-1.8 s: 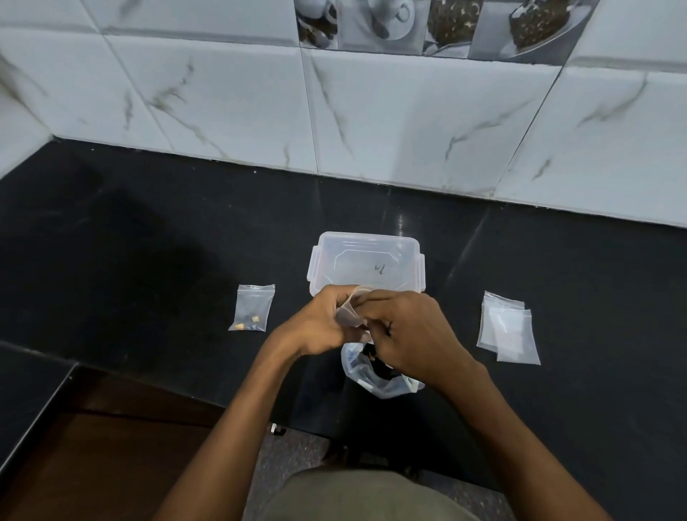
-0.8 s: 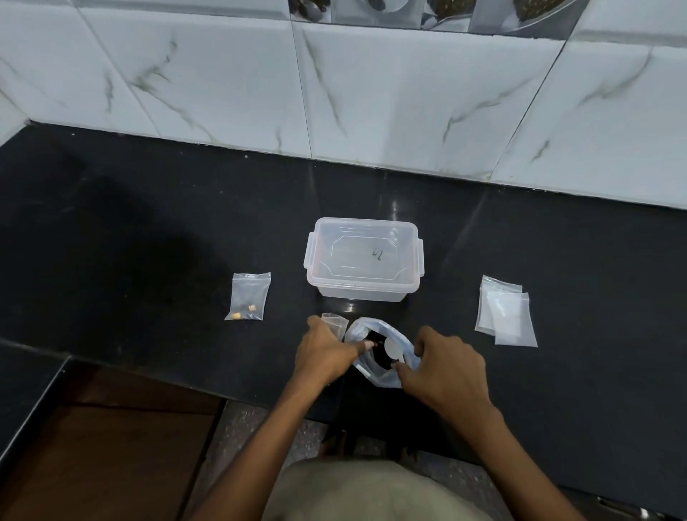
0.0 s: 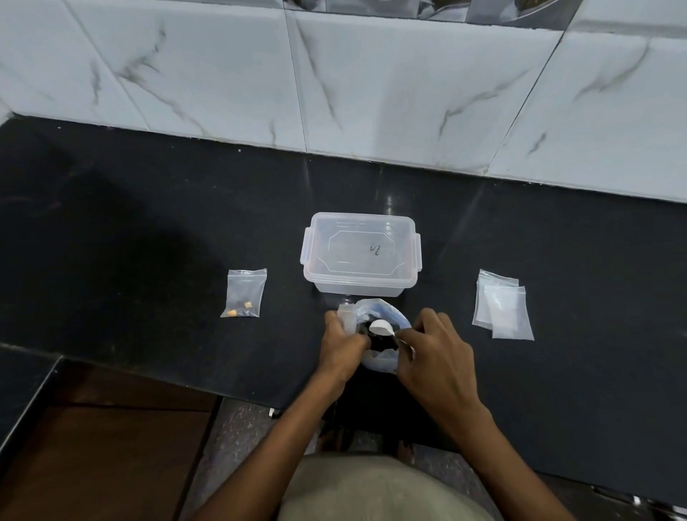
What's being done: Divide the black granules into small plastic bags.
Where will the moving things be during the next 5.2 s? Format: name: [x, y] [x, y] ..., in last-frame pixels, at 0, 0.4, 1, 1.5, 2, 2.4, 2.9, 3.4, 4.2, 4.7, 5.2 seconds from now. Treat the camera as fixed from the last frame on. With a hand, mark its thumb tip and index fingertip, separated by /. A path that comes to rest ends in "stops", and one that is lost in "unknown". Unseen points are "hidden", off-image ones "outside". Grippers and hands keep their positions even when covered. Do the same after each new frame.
white plastic measuring scoop: [386, 330] [386, 327] [391, 337] [393, 342] [396, 345] [395, 348] [389, 341] [386, 328] [360, 311] [351, 310] [375, 301]
open plastic bag of black granules: [380, 336] [380, 341] [383, 346] [383, 352] [381, 353] [383, 354] [379, 353] [366, 367] stops
left hand: [367, 342]/[354, 321] [369, 332]/[349, 327] [366, 337]/[374, 336] [364, 333]/[357, 330] [362, 340]/[367, 336] [362, 347]/[372, 338] [360, 335]/[361, 333] [366, 325]/[342, 313] [378, 313]/[350, 296] [378, 313]/[345, 297] [356, 315]/[338, 309]
right hand: [409, 348]/[410, 353] [396, 361]/[407, 354] [408, 354]/[407, 362] [412, 353]/[411, 354] [405, 359]/[412, 368] [408, 354]/[407, 359] [408, 351]/[406, 352] [409, 337]/[407, 337] [382, 328]/[381, 331] [371, 326]/[382, 334] [394, 318]/[397, 316]

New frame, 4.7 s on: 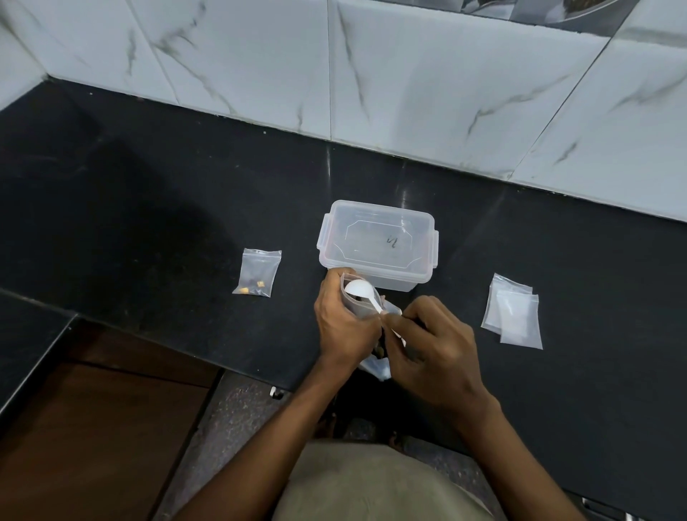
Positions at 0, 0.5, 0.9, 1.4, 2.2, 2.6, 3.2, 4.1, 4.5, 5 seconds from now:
white plastic measuring scoop: [368, 295] [392, 289] [395, 331] [396, 327] [394, 327] [391, 317] [367, 310] [369, 300] [394, 309] [392, 325]
small clear zip bag: [360, 300] [351, 299] [343, 317] [356, 323] [357, 320] [357, 316] [357, 312] [361, 311] [349, 302] [350, 300]
open plastic bag of black granules: [377, 359] [377, 359] [377, 359] [382, 343] stops
left hand: [390, 304]/[359, 284] [369, 303]/[352, 295] [366, 319]/[329, 308] [378, 328]/[378, 335] [371, 329]/[369, 319] [371, 325]/[352, 306] [378, 317]/[361, 296] [389, 311]/[366, 294] [370, 305]/[351, 283] [363, 295]/[386, 271]
right hand: [387, 313]/[395, 322] [408, 309]/[412, 306] [410, 343]/[410, 346] [410, 350]/[409, 351] [410, 342]/[411, 342] [409, 330]/[409, 331] [386, 328]/[387, 325] [388, 323]/[390, 319] [411, 322]/[413, 323] [399, 322]/[405, 316]

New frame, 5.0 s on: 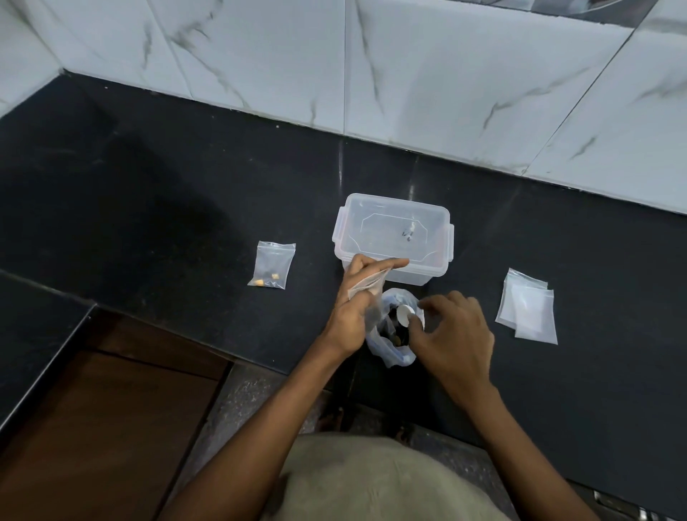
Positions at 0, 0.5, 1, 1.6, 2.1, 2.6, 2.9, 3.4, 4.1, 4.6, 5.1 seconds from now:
small clear zip bag: [368, 291] [383, 295] [389, 297] [389, 298] [387, 313] [386, 315] [376, 307] [344, 301] [263, 270] [269, 263] [273, 267]
left hand: [382, 287]/[403, 263] [385, 278]/[378, 268] [389, 285]/[384, 284] [388, 282]/[385, 287] [391, 300]/[386, 295] [386, 301]/[384, 295] [365, 291]/[362, 286] [328, 276]/[331, 280] [257, 275]/[247, 257] [275, 297]/[266, 271] [340, 309]/[351, 294]
right hand: [416, 315]/[421, 309] [398, 291]/[400, 287] [402, 286]/[405, 284] [401, 292]/[405, 291] [397, 303]/[401, 303] [393, 303]/[399, 305] [395, 303]/[401, 307] [369, 298]/[373, 303] [284, 259]/[286, 266] [284, 275]/[289, 256] [373, 296]/[365, 290]

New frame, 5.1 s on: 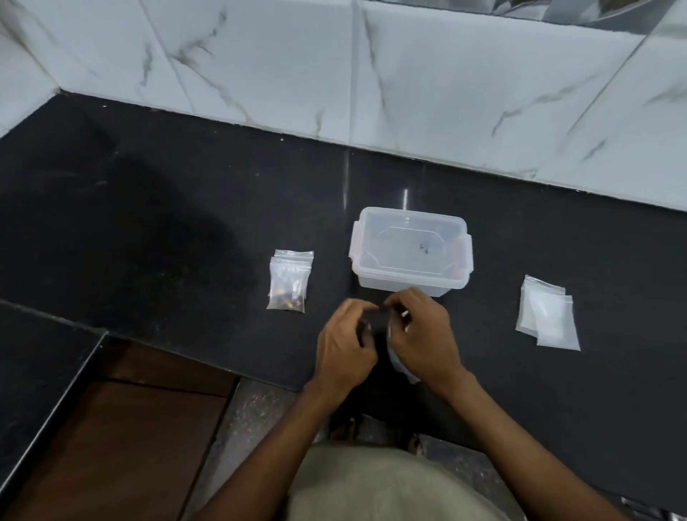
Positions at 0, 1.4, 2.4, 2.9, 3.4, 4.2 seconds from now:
small clear zip bag: [556, 321] [521, 287] [435, 321] [411, 330] [383, 320] [395, 316]
open plastic bag of black granules: [399, 357] [399, 357] [399, 357] [399, 357] [399, 357] [433, 343]
left hand: [363, 327]/[374, 312] [403, 326]/[416, 311] [432, 311]/[438, 317] [424, 358]/[437, 328] [418, 328]/[386, 320] [434, 326]/[403, 310]
right hand: [397, 313]/[389, 308] [543, 313]/[544, 303] [452, 314]/[449, 302] [424, 344]/[424, 340] [446, 357]/[457, 346] [453, 353]/[462, 363]

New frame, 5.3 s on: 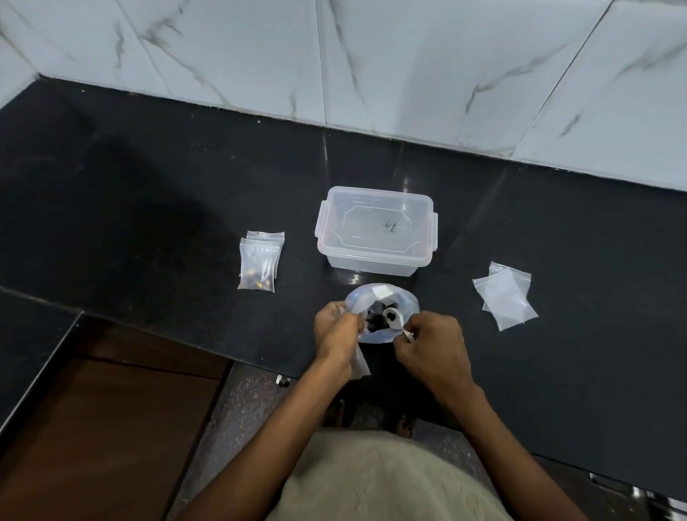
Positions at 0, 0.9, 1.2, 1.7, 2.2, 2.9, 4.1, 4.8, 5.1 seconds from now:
white plastic measuring scoop: [397, 322] [391, 322] [391, 320] [387, 317] [395, 317] [393, 318] [395, 310] [377, 273] [379, 277]
small clear zip bag: [355, 352] [353, 346] [349, 347] [350, 351] [350, 352] [361, 356] [349, 331] [362, 288] [364, 285]
open plastic bag of black granules: [381, 314] [385, 314] [378, 314] [380, 318] [380, 324] [377, 318] [378, 296] [388, 290] [388, 290]
left hand: [360, 329]/[362, 317] [362, 308]/[367, 303] [348, 303]/[350, 303] [354, 305]/[354, 307] [352, 312]/[360, 312] [362, 328]/[368, 325] [363, 297]/[338, 287] [380, 294]/[359, 240] [385, 285]/[357, 234]
right hand: [408, 340]/[418, 350] [394, 338]/[404, 344] [402, 332]/[408, 340] [397, 339]/[400, 344] [407, 342]/[412, 347] [407, 339]/[414, 348] [419, 318]/[423, 322] [408, 282]/[408, 290] [407, 284]/[406, 288]

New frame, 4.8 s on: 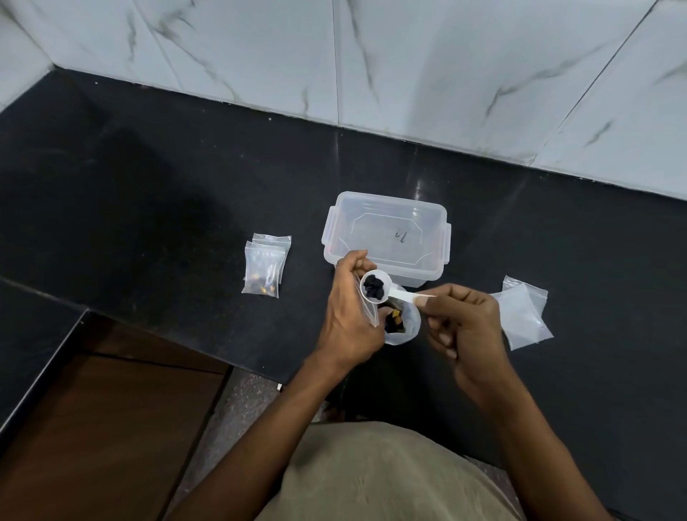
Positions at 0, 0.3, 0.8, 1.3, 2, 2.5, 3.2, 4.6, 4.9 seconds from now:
white plastic measuring scoop: [384, 289] [386, 292] [383, 302] [385, 293] [401, 316] [401, 313] [407, 322] [386, 309] [365, 326]
small clear zip bag: [368, 303] [370, 300] [377, 294] [375, 295] [344, 307] [369, 355] [376, 355] [363, 315] [360, 326]
left hand: [387, 309]/[366, 253] [392, 301]/[365, 246] [406, 300]/[382, 250] [401, 301]/[377, 253] [359, 302]/[335, 285] [376, 321]/[377, 317] [374, 310]/[377, 309] [395, 333]/[363, 282] [389, 330]/[359, 281]
right hand: [417, 302]/[416, 310] [416, 303]/[414, 308] [403, 320]/[402, 324] [408, 321]/[407, 311] [417, 332]/[414, 330] [414, 338]/[409, 332] [420, 334]/[418, 340] [411, 316]/[412, 323] [383, 341]/[379, 340]

